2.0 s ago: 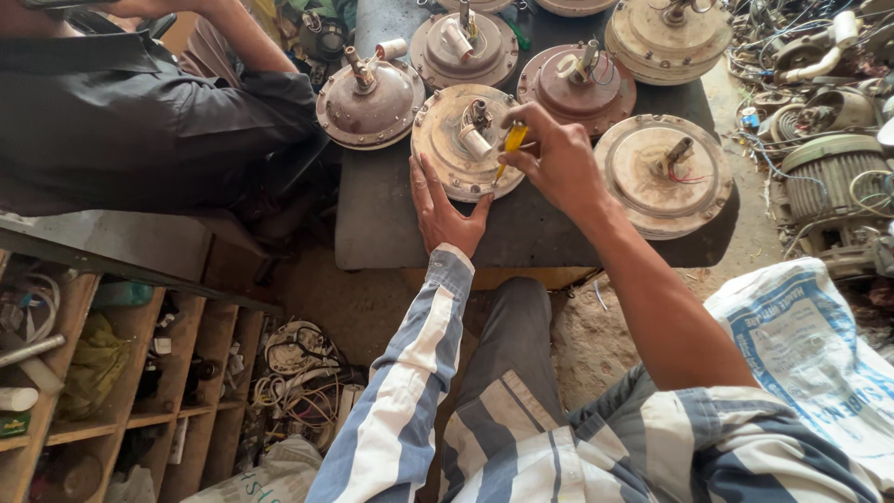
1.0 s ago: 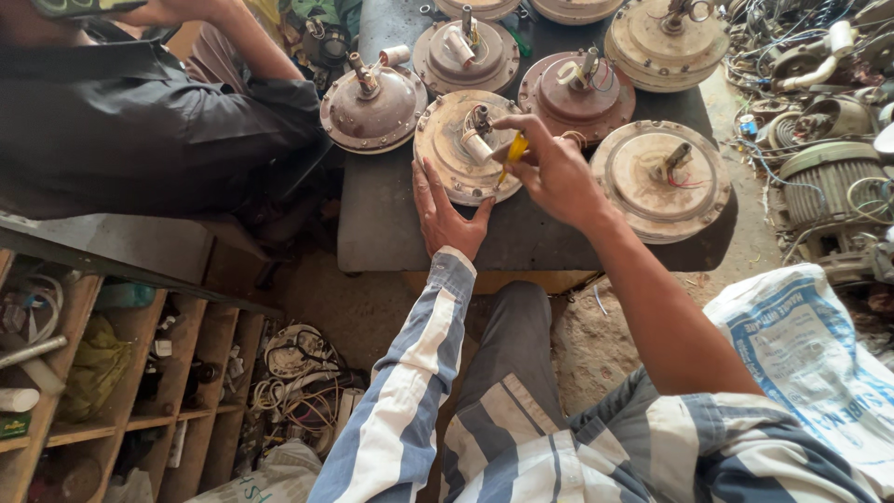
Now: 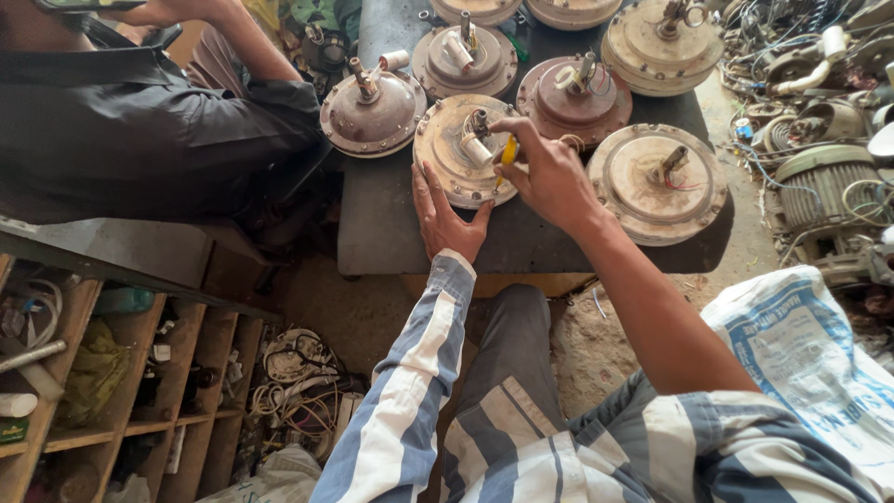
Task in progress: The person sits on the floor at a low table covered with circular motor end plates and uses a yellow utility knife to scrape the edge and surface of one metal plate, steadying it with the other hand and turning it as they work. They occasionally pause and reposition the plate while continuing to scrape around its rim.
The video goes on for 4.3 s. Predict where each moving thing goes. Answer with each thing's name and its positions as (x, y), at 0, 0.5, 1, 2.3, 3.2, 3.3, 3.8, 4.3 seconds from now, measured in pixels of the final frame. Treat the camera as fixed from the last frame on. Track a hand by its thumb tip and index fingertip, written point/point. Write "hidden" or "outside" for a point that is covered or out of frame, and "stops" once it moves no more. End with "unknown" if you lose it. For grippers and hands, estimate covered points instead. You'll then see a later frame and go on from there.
yellow-handled screwdriver: (507, 155) (511, 155) (507, 157) (763, 373) (774, 455) (783, 454) (719, 391) (657, 315)
left hand: (492, 200)/(422, 160) (491, 198)/(421, 157) (489, 200)/(419, 158) (467, 186)/(411, 150) (450, 174)/(403, 147) (449, 173)/(403, 148) (443, 181)/(401, 154) (442, 190)/(401, 160)
right hand: (498, 169)/(502, 128) (498, 162)/(518, 127) (499, 164)/(500, 131) (754, 373)/(765, 358) (762, 453)/(772, 434) (771, 449)/(777, 431) (673, 407)/(690, 384) (649, 306)/(654, 304)

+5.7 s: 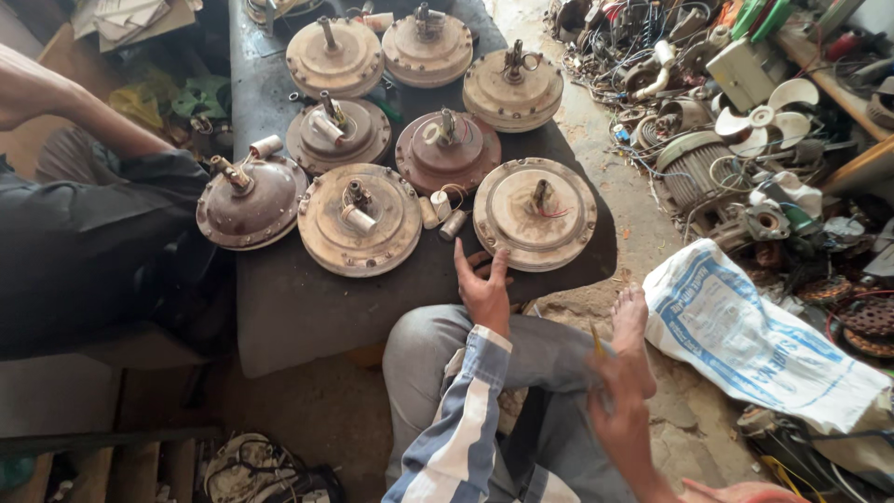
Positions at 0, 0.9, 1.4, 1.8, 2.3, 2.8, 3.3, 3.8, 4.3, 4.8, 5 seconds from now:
yellow-handled screwdriver: (599, 356) (593, 265) (552, 241) (540, 240) (539, 237) (540, 236) (536, 233) (541, 228) (542, 226) (531, 231) (534, 236)
left hand: (504, 252)/(460, 237) (512, 252)/(473, 242) (511, 251)/(480, 237) (511, 251)/(482, 236) stops
right hand: (592, 390)/(591, 358) (580, 267)/(601, 246) (538, 244)/(553, 214) (536, 246)/(536, 207) (536, 243)/(534, 203) (541, 244)/(535, 203) (530, 239)/(521, 202) (532, 235)/(529, 194) (534, 233)/(534, 196) (513, 235)/(526, 220) (521, 236)/(533, 226)

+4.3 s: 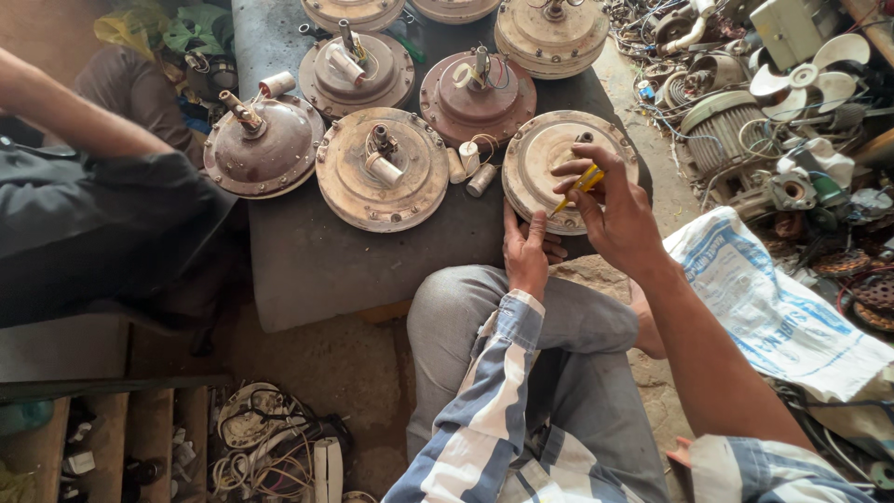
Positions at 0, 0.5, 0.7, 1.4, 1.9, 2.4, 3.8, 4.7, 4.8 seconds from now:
yellow-handled screwdriver: (583, 183) (570, 188) (574, 194) (569, 204) (574, 181) (568, 182) (565, 179) (561, 189) (564, 188)
right hand: (572, 191)/(578, 149) (549, 192)/(566, 176) (558, 193)/(574, 182) (588, 177)/(579, 174) (567, 178)/(564, 159) (560, 193)/(548, 152) (552, 191)/(556, 147) (559, 203)/(552, 167) (557, 200)/(557, 165)

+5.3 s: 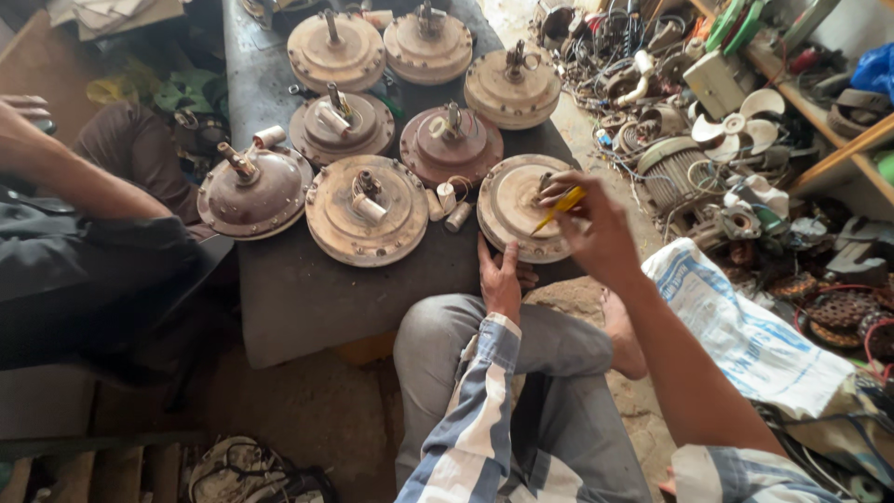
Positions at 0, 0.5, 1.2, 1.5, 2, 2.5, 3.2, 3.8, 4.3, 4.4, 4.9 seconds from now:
yellow-handled screwdriver: (563, 205) (601, 217) (592, 223) (595, 224) (589, 229) (581, 222) (588, 220) (585, 221) (582, 218) (573, 218) (553, 222)
right hand: (556, 214)/(557, 179) (587, 227)/(597, 189) (579, 231)/(582, 195) (585, 234)/(585, 194) (575, 236)/(574, 214) (574, 233)/(571, 191) (575, 232)/(579, 188) (574, 233)/(579, 194) (566, 226)/(578, 184) (557, 226)/(569, 184) (546, 230)/(546, 190)

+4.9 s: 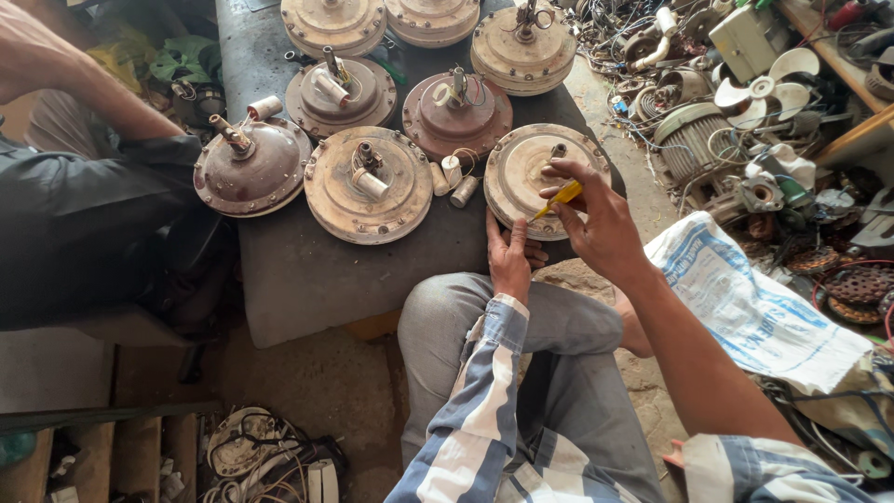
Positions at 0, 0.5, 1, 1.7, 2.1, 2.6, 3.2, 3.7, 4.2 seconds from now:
yellow-handled screwdriver: (562, 197) (549, 198) (551, 189) (550, 194) (548, 192) (557, 192) (544, 189) stops
right hand: (555, 206)/(555, 163) (552, 210)/(536, 174) (540, 202)/(539, 161) (547, 207)/(537, 157) (531, 204)/(539, 159) (538, 197)/(553, 155) (539, 204)/(530, 159) (534, 202)/(544, 151) (530, 202)/(554, 162)

